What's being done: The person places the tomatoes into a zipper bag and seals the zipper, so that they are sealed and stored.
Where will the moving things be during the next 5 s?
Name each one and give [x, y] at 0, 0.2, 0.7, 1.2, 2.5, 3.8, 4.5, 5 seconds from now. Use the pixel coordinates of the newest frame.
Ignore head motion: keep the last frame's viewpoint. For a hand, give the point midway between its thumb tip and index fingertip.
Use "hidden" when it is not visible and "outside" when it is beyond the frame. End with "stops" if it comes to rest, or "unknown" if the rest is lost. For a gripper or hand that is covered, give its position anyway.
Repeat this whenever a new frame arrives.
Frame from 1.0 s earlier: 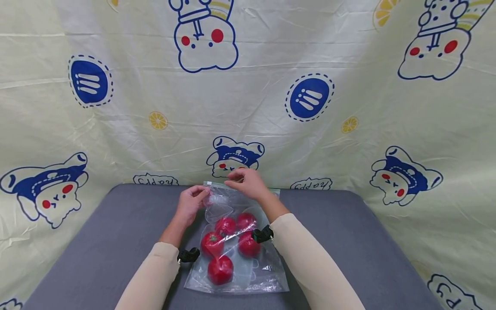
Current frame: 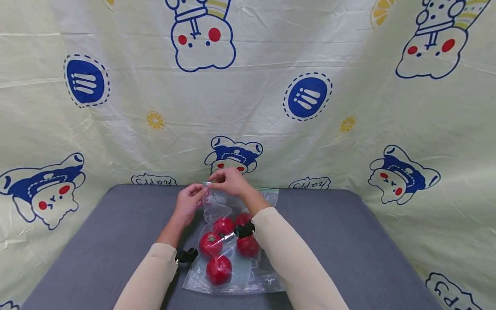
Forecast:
right hand: [218, 184] [218, 185] [218, 186] [219, 187] [229, 189] [240, 190] [249, 191] [256, 191]

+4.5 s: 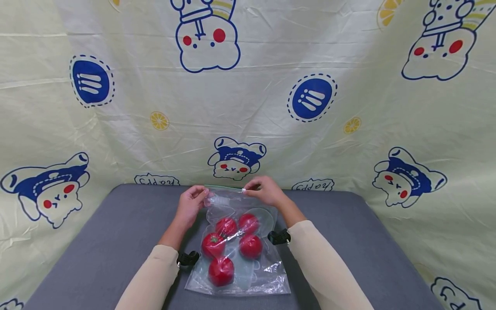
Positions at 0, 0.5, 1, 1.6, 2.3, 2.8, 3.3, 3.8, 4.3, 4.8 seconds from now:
right hand: [252, 192] [259, 192] [263, 192] [269, 192] [274, 189] [280, 189] [284, 190] stops

